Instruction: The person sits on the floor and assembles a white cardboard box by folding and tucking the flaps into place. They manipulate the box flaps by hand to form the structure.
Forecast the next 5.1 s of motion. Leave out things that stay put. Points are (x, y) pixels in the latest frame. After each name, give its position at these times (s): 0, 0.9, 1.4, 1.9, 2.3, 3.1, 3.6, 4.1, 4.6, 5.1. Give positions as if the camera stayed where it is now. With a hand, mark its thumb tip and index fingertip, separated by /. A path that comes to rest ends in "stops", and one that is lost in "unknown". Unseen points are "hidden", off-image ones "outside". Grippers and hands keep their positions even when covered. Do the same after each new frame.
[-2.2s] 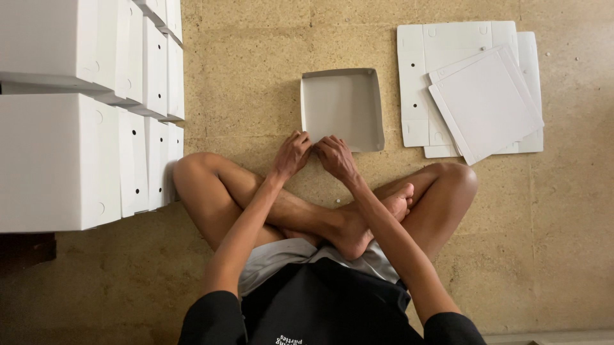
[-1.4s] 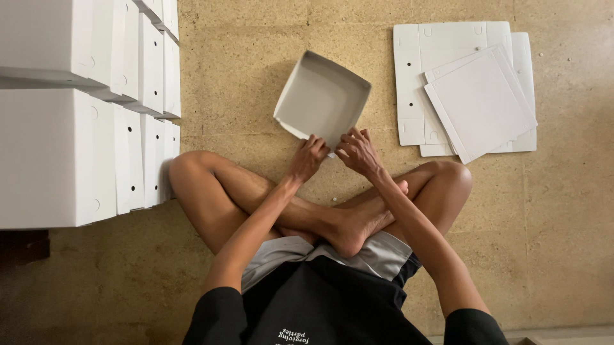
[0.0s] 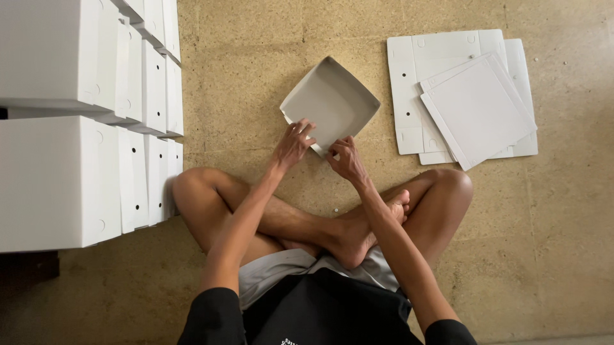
shallow white cardboard box with grey inside: (330, 105) (319, 110) (316, 110) (316, 110) (313, 113) (320, 112) (325, 111) (326, 109) (320, 104) (322, 101)
left hand: (307, 143)/(312, 142) (288, 144)/(288, 141) (287, 143)/(287, 140) (286, 140)/(287, 137) (293, 148)/(284, 145) (321, 161)/(324, 161) (324, 159)/(312, 153) (323, 162)/(311, 158) (324, 156)/(305, 159) (322, 156)/(302, 161)

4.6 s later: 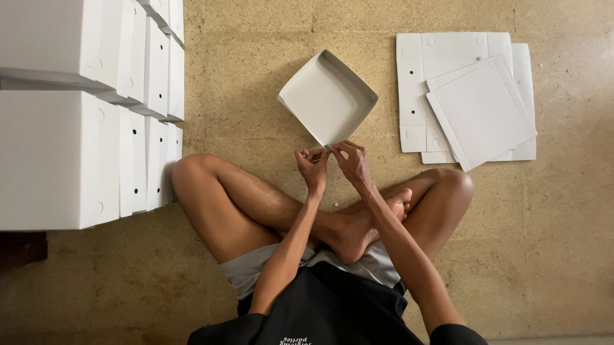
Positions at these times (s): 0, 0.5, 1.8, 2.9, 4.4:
left hand: (329, 151)/(309, 153) (326, 151)/(306, 155) (324, 150)/(309, 154) (336, 156)/(334, 150) (338, 152)/(335, 151)
right hand: (331, 147)/(328, 146) (329, 148)/(328, 145) (328, 147)/(325, 144) (343, 149)/(342, 151) (338, 153)/(342, 150)

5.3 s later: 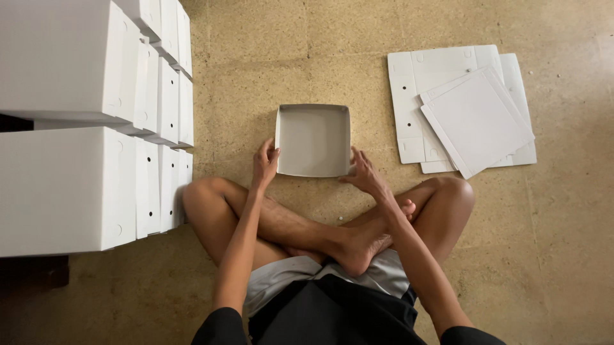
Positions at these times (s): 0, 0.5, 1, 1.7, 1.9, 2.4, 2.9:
shallow white cardboard box with grey inside: (313, 141) (309, 139) (314, 135) (311, 139) (312, 140) (311, 95) (311, 80)
left hand: (277, 148)/(271, 139) (276, 136)/(259, 125) (287, 137)/(279, 122) (287, 145)/(275, 132) (286, 143)/(275, 130) (248, 70)/(263, 72) (290, 125)/(273, 102)
right hand: (338, 179)/(352, 146) (350, 136)/(365, 127) (338, 140)/(349, 124) (335, 146)/(346, 130) (338, 148)/(347, 131) (351, 108)/(354, 84) (349, 113)/(350, 88)

